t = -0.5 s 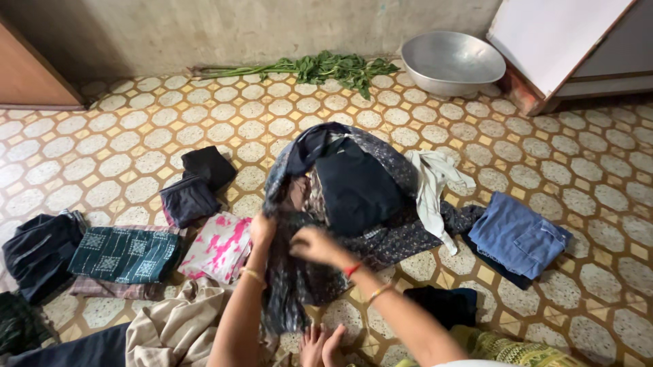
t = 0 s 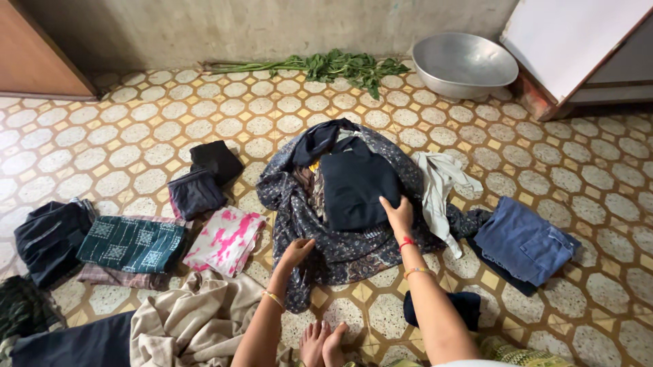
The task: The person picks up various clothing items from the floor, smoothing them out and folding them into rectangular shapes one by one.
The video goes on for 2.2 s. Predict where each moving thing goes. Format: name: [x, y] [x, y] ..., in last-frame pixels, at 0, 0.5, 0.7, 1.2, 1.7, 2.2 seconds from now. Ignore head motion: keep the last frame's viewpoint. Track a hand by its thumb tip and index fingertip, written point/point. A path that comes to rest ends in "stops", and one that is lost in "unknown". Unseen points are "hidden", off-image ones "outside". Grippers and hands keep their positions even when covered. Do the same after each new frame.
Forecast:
dark navy garment: [359, 188] [326, 210] [320, 211] [263, 196] [215, 194] [301, 216]
brown patterned folded garment: hidden hidden hidden [345, 188] [345, 188] [376, 213]
left hand: [317, 232]/[311, 232] [249, 228]/[273, 219] [254, 232]/[277, 226] [202, 189]/[211, 186] [171, 191]/[191, 171] [258, 226]/[263, 237]
right hand: [382, 197]/[397, 194] [282, 251]/[278, 244] [324, 219]/[324, 216] [343, 220]/[344, 216] [337, 205]/[344, 176] [381, 180]/[397, 195]

